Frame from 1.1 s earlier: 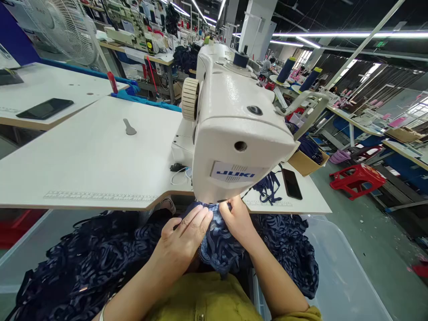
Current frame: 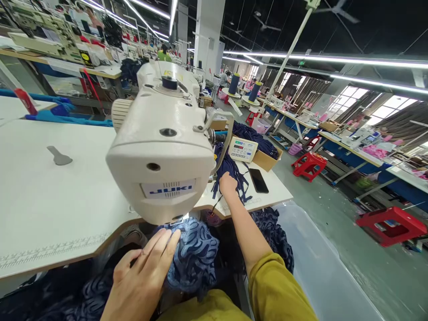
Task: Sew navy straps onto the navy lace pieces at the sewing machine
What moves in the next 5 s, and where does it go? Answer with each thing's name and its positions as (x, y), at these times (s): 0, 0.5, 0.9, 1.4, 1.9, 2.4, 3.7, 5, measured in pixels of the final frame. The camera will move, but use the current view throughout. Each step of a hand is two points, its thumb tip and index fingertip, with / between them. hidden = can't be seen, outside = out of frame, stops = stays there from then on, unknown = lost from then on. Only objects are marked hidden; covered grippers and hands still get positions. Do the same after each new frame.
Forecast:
navy lace piece: (193, 254) (188, 262) (180, 257) (186, 262) (186, 248) (187, 247) (189, 236) (184, 238)
navy strap: hidden hidden hidden (224, 206) (196, 214) (194, 217) hidden hidden
left hand: (158, 260)/(179, 233) (163, 266)/(179, 254) (185, 283)/(182, 240) (165, 267)/(186, 245) (169, 270)/(188, 251) (172, 265)/(188, 246) (184, 249)/(186, 231) (183, 248)/(179, 232)
right hand: (220, 178)/(224, 176) (227, 191)/(230, 190) (236, 193)/(233, 199) (222, 204)/(223, 204) (189, 223)/(194, 221) (187, 222)/(192, 220) (185, 212)/(177, 218) (180, 211)/(175, 204)

